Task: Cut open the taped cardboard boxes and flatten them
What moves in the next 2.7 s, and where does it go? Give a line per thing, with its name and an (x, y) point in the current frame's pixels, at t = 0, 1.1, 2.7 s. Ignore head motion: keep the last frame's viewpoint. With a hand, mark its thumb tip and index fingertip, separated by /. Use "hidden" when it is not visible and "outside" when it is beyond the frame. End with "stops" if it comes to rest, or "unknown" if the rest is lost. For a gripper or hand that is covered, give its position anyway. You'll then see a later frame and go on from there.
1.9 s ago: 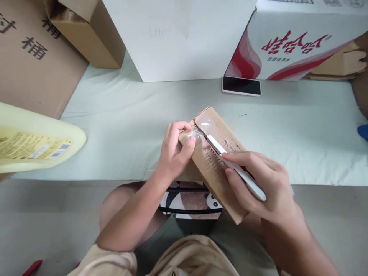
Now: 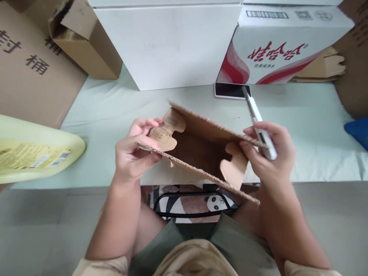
white utility knife: (259, 124) (282, 147) (255, 140)
left hand: (164, 158)/(159, 155) (162, 157)/(162, 144) (167, 164)/(159, 113)
right hand: (239, 142)/(249, 129) (256, 180)/(256, 184) (247, 182)/(243, 166)

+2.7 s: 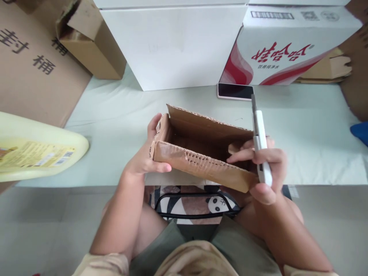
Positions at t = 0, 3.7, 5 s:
small brown cardboard box: (204, 150) (196, 127) (206, 140)
white utility knife: (260, 142) (227, 144) (227, 144)
left hand: (171, 164)/(162, 113) (145, 126)/(160, 122) (143, 120)/(163, 117)
right hand: (252, 184)/(247, 168) (188, 171)/(188, 173) (268, 135)/(260, 141)

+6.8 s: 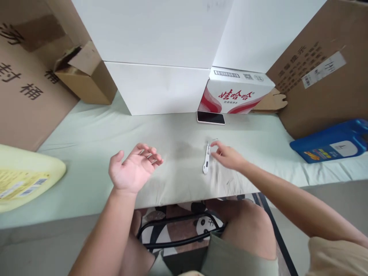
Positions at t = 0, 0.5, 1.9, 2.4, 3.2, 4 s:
brown cardboard box with crinkled tape: (87, 75) (87, 75) (146, 149) (174, 157) (175, 155) (177, 154)
white utility knife: (206, 158) (181, 142) (196, 162) (234, 171) (228, 171) (225, 171)
left hand: (124, 147)/(143, 149) (69, 153)/(97, 154) (75, 155)/(73, 142) (146, 141)/(145, 133) (154, 137)/(149, 129) (171, 153)/(174, 151)
right hand: (213, 152)/(211, 147) (183, 153)/(183, 148) (172, 154)/(167, 147) (209, 161)/(203, 155) (208, 169)/(203, 162) (205, 170)/(200, 162)

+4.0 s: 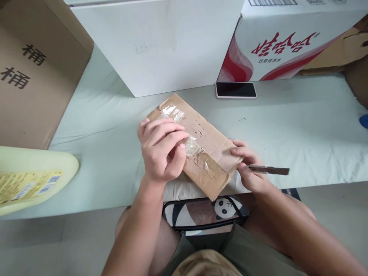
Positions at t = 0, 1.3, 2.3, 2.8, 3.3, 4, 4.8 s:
white utility knife: (268, 169) (301, 149) (246, 165) (241, 169) (244, 171) (240, 173) (253, 180)
left hand: (186, 145)/(190, 142) (180, 143)/(191, 130) (178, 145)/(190, 131) stops
right hand: (235, 166)/(228, 155) (260, 138)/(254, 130) (214, 157)/(204, 152) (212, 158)/(201, 156) (216, 159)/(203, 157) (211, 160)/(198, 157) (222, 165)/(212, 164)

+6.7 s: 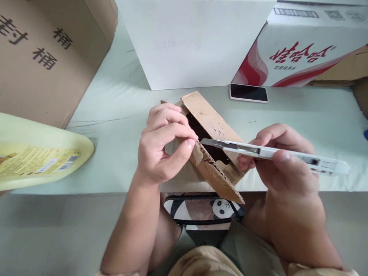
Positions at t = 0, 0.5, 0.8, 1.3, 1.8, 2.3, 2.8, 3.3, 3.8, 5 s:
white utility knife: (275, 155) (270, 149) (263, 150) (255, 148) (253, 148) (250, 148) (253, 149) (259, 160) (255, 150) (241, 147)
left hand: (199, 140)/(195, 145) (202, 137)/(200, 142) (200, 138)/(198, 143) (200, 140)/(195, 145) (200, 142)/(197, 147) (202, 142)/(201, 148) (201, 142)/(200, 148) (198, 140)/(197, 148) (187, 131)/(188, 140) (199, 148)/(197, 161)
right hand: (270, 151)/(258, 150) (272, 147)/(256, 147) (272, 158)/(250, 148) (272, 140)/(242, 146) (266, 141)/(243, 143) (262, 139)/(241, 144) (261, 144)/(245, 145) (271, 145)/(252, 156) (291, 135)/(257, 144) (223, 166)/(231, 160)

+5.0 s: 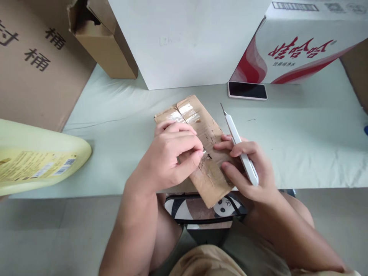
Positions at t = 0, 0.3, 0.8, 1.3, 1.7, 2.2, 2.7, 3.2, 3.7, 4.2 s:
left hand: (197, 150)/(195, 162) (199, 153)/(198, 166) (196, 144)/(199, 154) (197, 142)/(186, 147) (203, 140)/(197, 147) (193, 130)/(201, 140) (207, 142)/(197, 148) (178, 120)/(174, 117) (171, 111)/(173, 111) (181, 123)/(176, 121)
right hand: (222, 166)/(230, 161) (222, 166)/(230, 160) (223, 166)/(231, 161) (223, 164)/(230, 162) (223, 164)/(230, 162) (224, 165)/(230, 162) (224, 161)/(231, 157) stops

